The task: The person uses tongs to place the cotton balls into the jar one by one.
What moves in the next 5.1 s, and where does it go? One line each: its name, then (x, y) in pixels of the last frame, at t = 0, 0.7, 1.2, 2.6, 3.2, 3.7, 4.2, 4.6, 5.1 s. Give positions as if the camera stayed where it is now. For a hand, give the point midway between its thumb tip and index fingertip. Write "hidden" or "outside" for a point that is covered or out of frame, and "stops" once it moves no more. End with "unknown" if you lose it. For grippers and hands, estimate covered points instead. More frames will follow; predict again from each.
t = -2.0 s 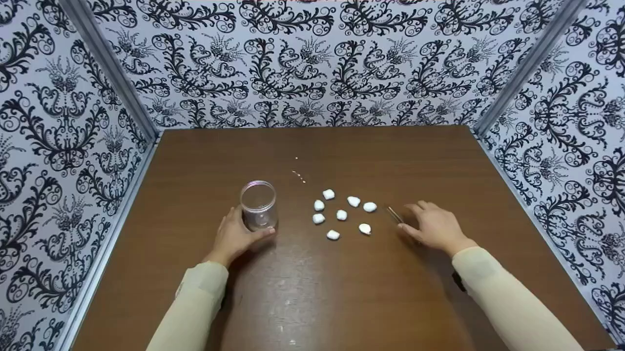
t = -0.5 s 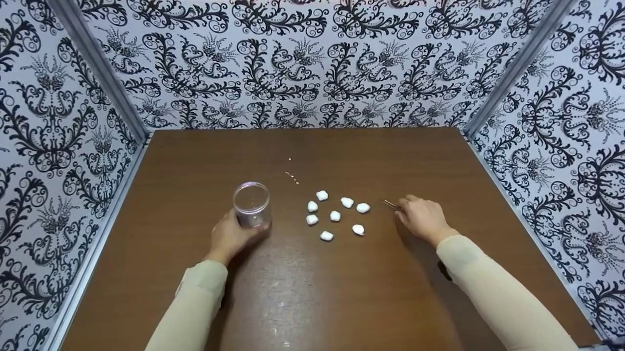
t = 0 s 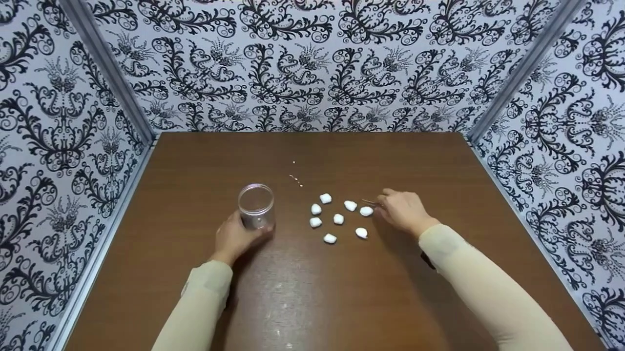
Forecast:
metal tongs: (373, 203) (365, 206) (366, 205) (366, 201) (343, 186) (289, 184) (279, 196) (327, 186) (390, 205)
white cotton ball: (351, 206) (351, 206) (351, 205) (351, 201) (327, 188) (272, 187) (268, 219) stops
right hand: (380, 210) (373, 211) (375, 209) (374, 205) (352, 189) (301, 188) (290, 199) (336, 191) (397, 211)

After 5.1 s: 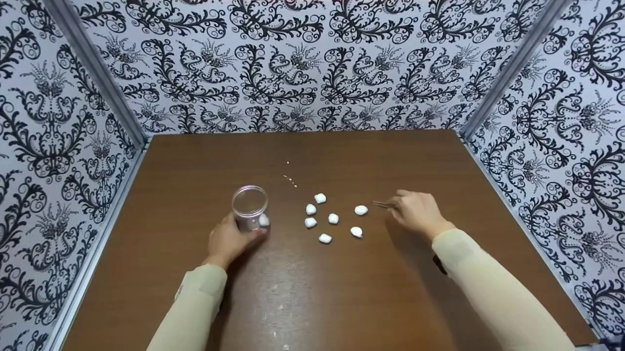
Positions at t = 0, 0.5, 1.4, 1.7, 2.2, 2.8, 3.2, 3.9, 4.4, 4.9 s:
metal tongs: (385, 204) (383, 207) (378, 210) (377, 209) (376, 207) (365, 196) (325, 184) (272, 195) (276, 198) (342, 188)
white cotton ball: (361, 210) (361, 210) (361, 210) (361, 210) (363, 208) (350, 197) (309, 187) (254, 199) (248, 227) (248, 227)
right hand: (391, 209) (391, 213) (387, 214) (385, 215) (385, 210) (373, 199) (335, 189) (282, 197) (286, 200) (352, 195)

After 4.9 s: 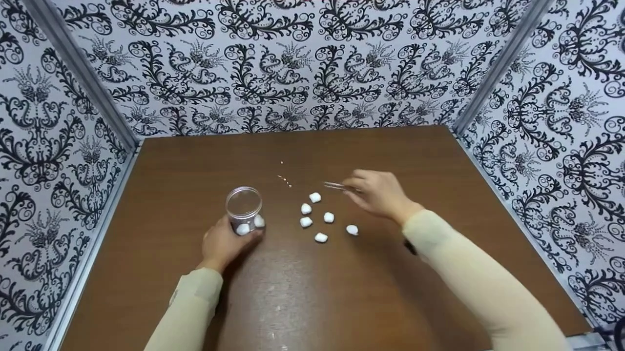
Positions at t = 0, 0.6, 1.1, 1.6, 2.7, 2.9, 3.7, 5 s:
metal tongs: (336, 186) (374, 221) (372, 225) (369, 227) (330, 186) (308, 184) (269, 193) (350, 201)
white cotton ball: (352, 230) (352, 230) (352, 230) (352, 230) (312, 190) (290, 188) (251, 199) (250, 221)
right hand: (346, 193) (384, 226) (381, 230) (380, 232) (339, 190) (318, 187) (281, 196) (358, 204)

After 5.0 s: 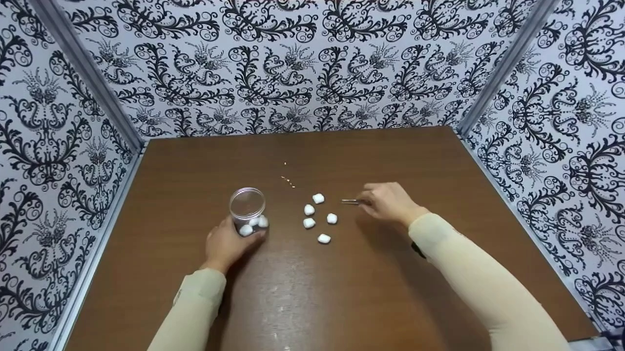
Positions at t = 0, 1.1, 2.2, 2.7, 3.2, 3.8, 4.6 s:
metal tongs: (353, 202) (349, 214) (351, 209) (333, 192) (283, 188) (270, 198) (321, 191)
white cotton ball: (332, 218) (332, 218) (335, 211) (315, 194) (265, 192) (252, 203) (261, 217)
right hand: (361, 206) (358, 219) (360, 214) (342, 195) (295, 191) (282, 201) (331, 196)

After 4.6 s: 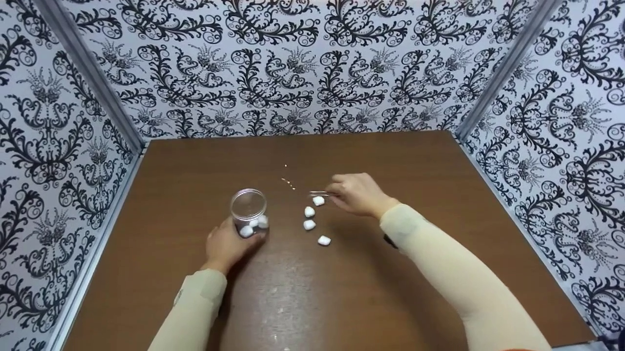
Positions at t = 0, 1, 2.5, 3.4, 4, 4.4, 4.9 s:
metal tongs: (321, 193) (337, 196) (334, 196) (328, 184) (274, 193) (274, 202) (304, 193)
white cotton ball: (318, 201) (318, 201) (319, 199) (312, 186) (256, 196) (259, 212) (253, 227)
right hand: (331, 198) (347, 200) (344, 201) (338, 188) (285, 195) (283, 203) (313, 196)

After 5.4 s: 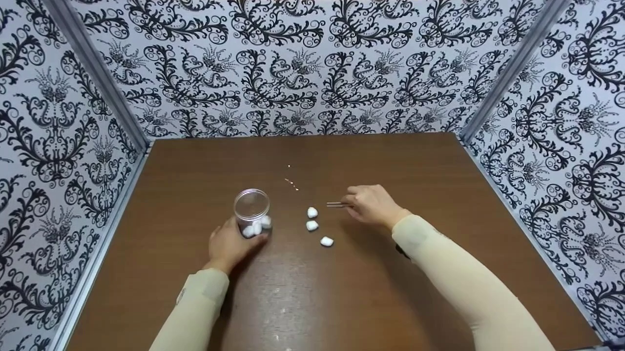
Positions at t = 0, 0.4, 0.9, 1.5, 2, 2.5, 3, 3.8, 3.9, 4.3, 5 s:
metal tongs: (338, 205) (340, 208) (332, 209) (326, 213) (327, 211) (336, 203) (328, 194) (273, 199) (274, 200) (292, 197) (344, 216)
white cotton ball: (312, 213) (312, 213) (312, 213) (312, 213) (312, 211) (321, 205) (312, 195) (257, 202) (258, 206) (257, 214) (257, 214)
right hand: (347, 209) (348, 212) (341, 214) (336, 217) (338, 214) (346, 207) (338, 197) (285, 200) (286, 201) (304, 199) (353, 221)

